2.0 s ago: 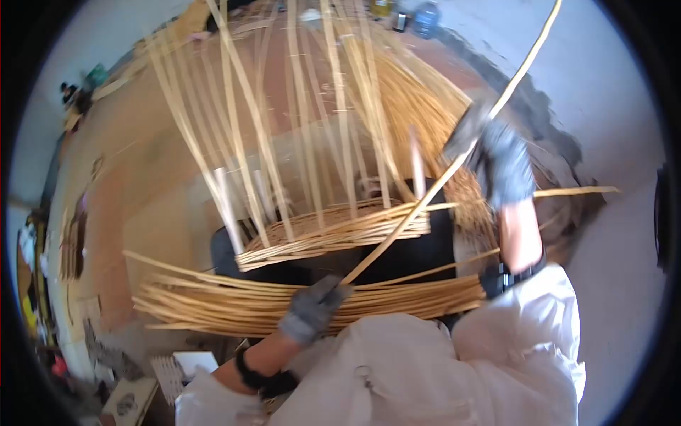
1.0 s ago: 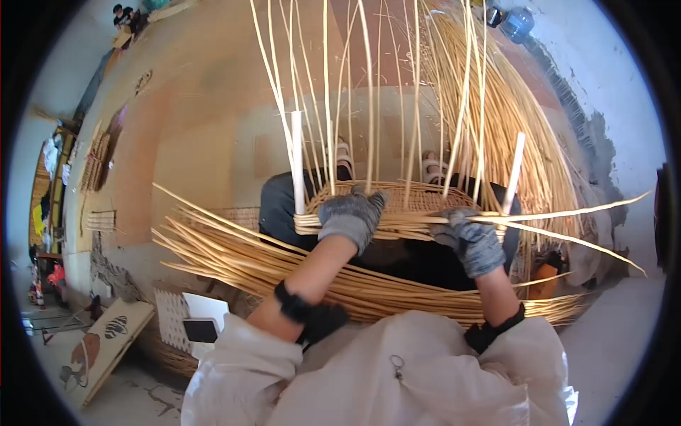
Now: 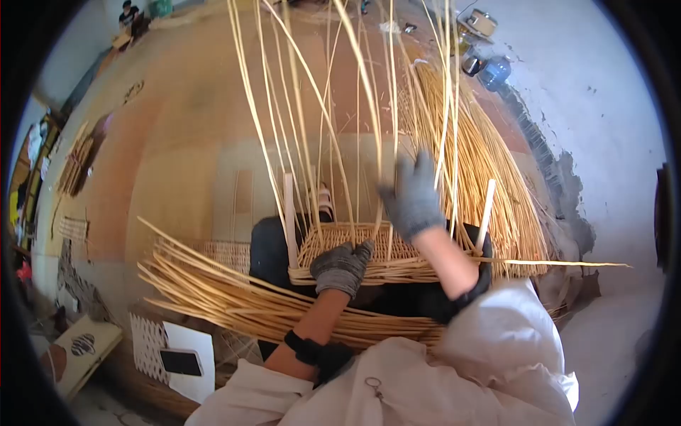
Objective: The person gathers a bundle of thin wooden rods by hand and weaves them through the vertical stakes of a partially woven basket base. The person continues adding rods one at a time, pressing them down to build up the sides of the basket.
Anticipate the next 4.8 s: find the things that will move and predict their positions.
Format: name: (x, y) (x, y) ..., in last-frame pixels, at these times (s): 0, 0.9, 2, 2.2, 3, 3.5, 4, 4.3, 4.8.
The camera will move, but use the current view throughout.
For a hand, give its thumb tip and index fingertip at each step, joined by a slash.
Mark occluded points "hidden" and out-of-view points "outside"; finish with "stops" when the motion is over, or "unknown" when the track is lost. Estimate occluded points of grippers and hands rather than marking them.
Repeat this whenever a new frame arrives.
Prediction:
partly woven wicker basket: (383, 247) (387, 258) (396, 249) (391, 248) (379, 250) (392, 258) (408, 264) (408, 263) (394, 255)
thin wooden rod: (379, 149) (487, 216) (528, 259) (525, 209) (452, 140) (533, 266) (559, 280) (526, 261) (526, 261)
left hand: (370, 245)/(350, 258) (384, 248)/(348, 245) (435, 270)/(424, 264) (431, 267)/(416, 261) (422, 238)/(404, 239) (434, 260)/(413, 255) (458, 256)/(412, 244) (459, 270)/(437, 233) (433, 269)/(435, 234)
right hand: (381, 170)/(390, 147) (502, 209)/(494, 213) (549, 240)/(538, 251) (533, 190)/(515, 199) (451, 134)/(455, 127) (545, 256)/(532, 263) (563, 270)/(546, 280) (500, 289)/(518, 260) (465, 286)/(487, 252)

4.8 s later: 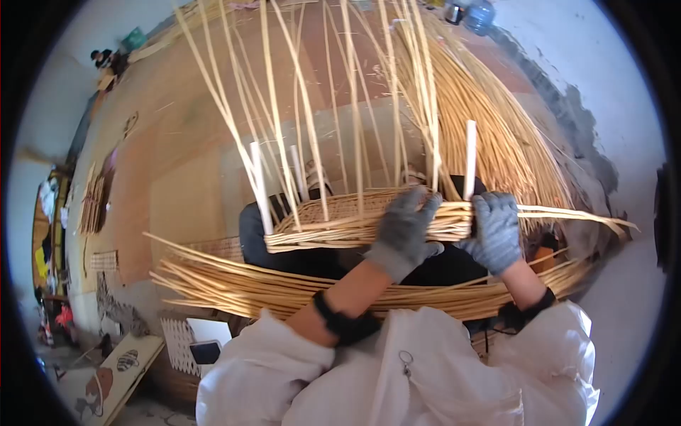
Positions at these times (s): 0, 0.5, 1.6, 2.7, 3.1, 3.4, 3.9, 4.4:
partly woven wicker basket: (367, 218) (366, 224) (360, 230) (355, 214) (347, 216) (350, 215) (371, 218) (373, 214)
bundle of thin rods: (356, 298) (356, 298) (299, 308) (314, 304) stops
thin wooden rod: hidden hidden hidden (373, 229) (370, 231) (375, 232) (421, 233) (291, 123)
left hand: (416, 227)/(407, 188) (258, 215)/(262, 229) (254, 287)/(255, 278) (274, 179)/(262, 169) (254, 195)/(242, 190) (260, 188)/(250, 181) (326, 247)/(322, 240) (321, 219)/(313, 222)
right hand: (456, 242)/(473, 199) (334, 272)/(324, 250) (379, 296)/(379, 286) (371, 223)/(381, 234) (353, 227)/(356, 238) (352, 221)/(350, 236) (388, 226)/(386, 230) (286, 130)/(290, 112)

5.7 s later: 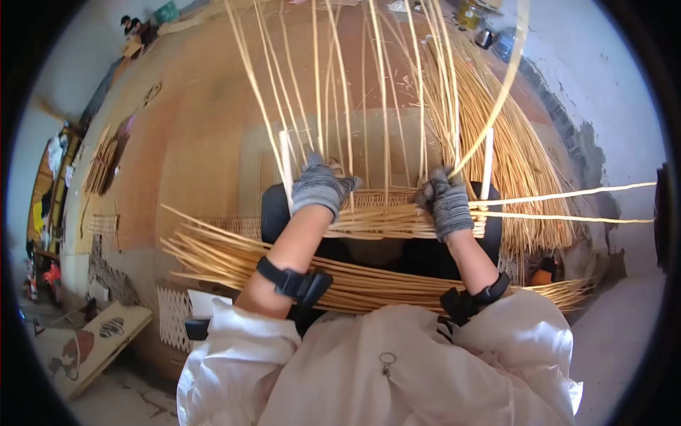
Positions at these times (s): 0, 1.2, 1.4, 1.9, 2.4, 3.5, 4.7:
partly woven wicker basket: (385, 213) (387, 211) (393, 212) (395, 209) (387, 212) (374, 196) (390, 204)
thin wooden rod: (452, 176) (502, 195) (493, 190) (495, 140) (504, 216) hidden hidden
thin wooden rod: hidden hidden hidden hidden hidden (434, 223) (460, 201)
left hand: (363, 168)/(338, 153) (402, 199)/(380, 197) (422, 162)/(387, 153) (461, 208)/(454, 204) (447, 230)/(457, 204) (339, 234)/(349, 226) (387, 193)/(355, 192)
right hand: (436, 169)/(433, 172) (493, 181)/(485, 181) (490, 182)/(483, 188) (500, 138)/(504, 133) (495, 206)/(498, 204) (493, 201)/(486, 210) (446, 186)/(439, 196)

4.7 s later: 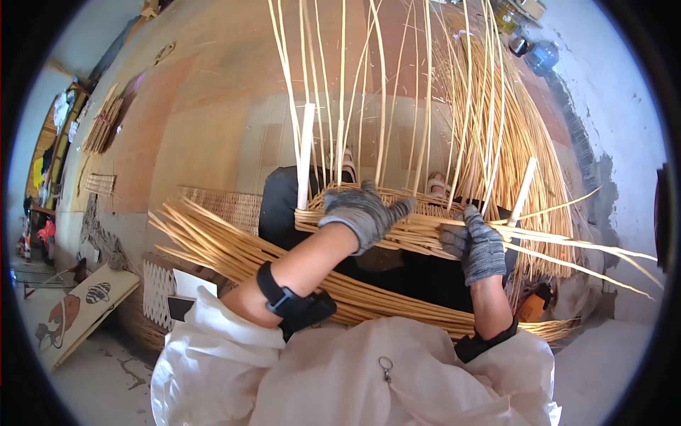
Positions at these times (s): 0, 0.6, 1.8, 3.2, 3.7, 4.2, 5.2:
thin wooden rod: (479, 227) (439, 94) (524, 215) (558, 241) hidden hidden hidden
thin wooden rod: hidden hidden hidden hidden hidden (424, 184) (382, 122)
left hand: (402, 205)/(364, 194) (391, 219)/(373, 225) (439, 210)/(408, 170) (461, 251)/(476, 206) (310, 175)/(291, 167) (306, 186)/(304, 193) (348, 212)/(342, 214)
right hand: (469, 208)/(458, 217) (418, 125)/(425, 111) (516, 209)/(515, 208) (510, 262)/(516, 238) (361, 179)/(367, 161) (392, 186)/(386, 203) (375, 148)/(368, 130)

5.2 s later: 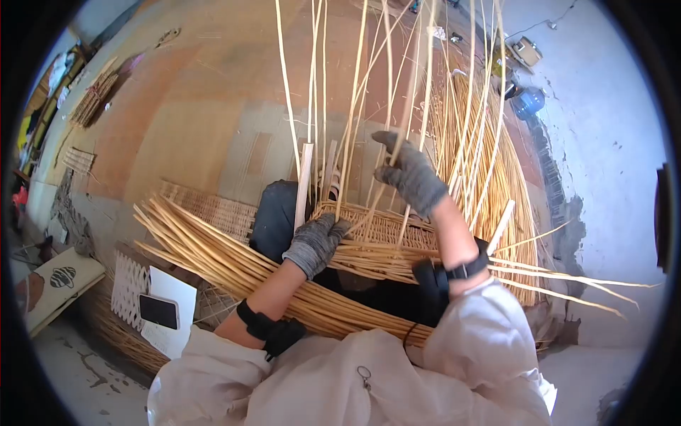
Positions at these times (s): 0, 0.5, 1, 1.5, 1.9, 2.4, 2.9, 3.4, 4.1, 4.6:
partly woven wicker basket: (388, 240) (386, 240) (388, 251) (390, 244) (396, 242) (393, 247) (404, 248) (395, 245) (411, 231) (446, 207)
thin wooden rod: (396, 154) (356, 100) (462, 235) (462, 247) (492, 210) (522, 259) (525, 266) (511, 230) hidden hidden
left hand: (346, 231)/(338, 232) (346, 228)/(337, 226) (372, 198)/(351, 184) (377, 264)/(393, 230) (414, 268)/(420, 221) (429, 233)/(404, 239) (463, 230)/(467, 199) (436, 288)/(463, 241) (308, 183)/(303, 196) (346, 188)/(348, 203)
right hand: (386, 177)/(382, 159) (354, 155)/(372, 118) (437, 236)/(431, 229) (446, 237)/(444, 232) (461, 213)/(469, 206) (518, 261)/(516, 244) (509, 255)/(516, 256) (506, 221)/(514, 198) (526, 194)/(519, 205) (533, 182)/(533, 190)

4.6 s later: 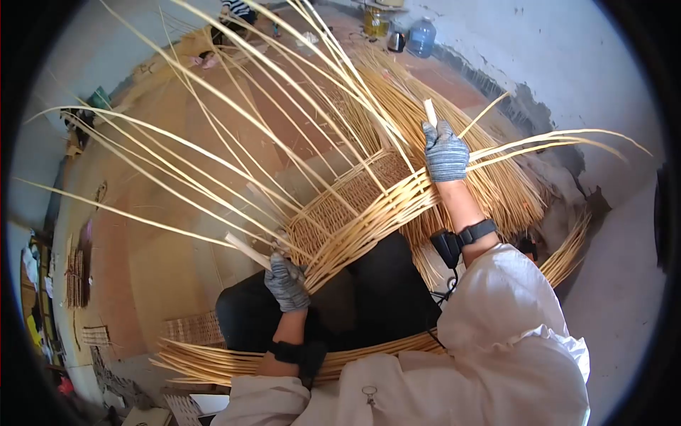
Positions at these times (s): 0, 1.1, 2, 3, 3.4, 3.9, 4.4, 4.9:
partly woven wicker basket: (356, 213) (352, 240) (363, 248) (355, 256) (349, 258) (354, 254) (373, 241) (354, 270)
bundle of thin rods: (340, 362) (340, 362) (340, 362) (340, 362) (340, 362) (340, 362) (340, 362) (314, 340)
left hand: (270, 254)/(282, 263) (356, 260)/(346, 221) (438, 238)/(426, 193) (438, 192)/(424, 199) (441, 195)/(429, 195) (483, 193)/(478, 191) (415, 151)/(401, 129) (240, 306)/(242, 297)
right hand: (427, 123)/(437, 128) (295, 177)/(291, 175) (412, 161)/(418, 165) (459, 175)/(460, 185) (493, 196)/(485, 195) (425, 181)/(423, 186) (426, 199)/(429, 194) (437, 227)/(434, 214)

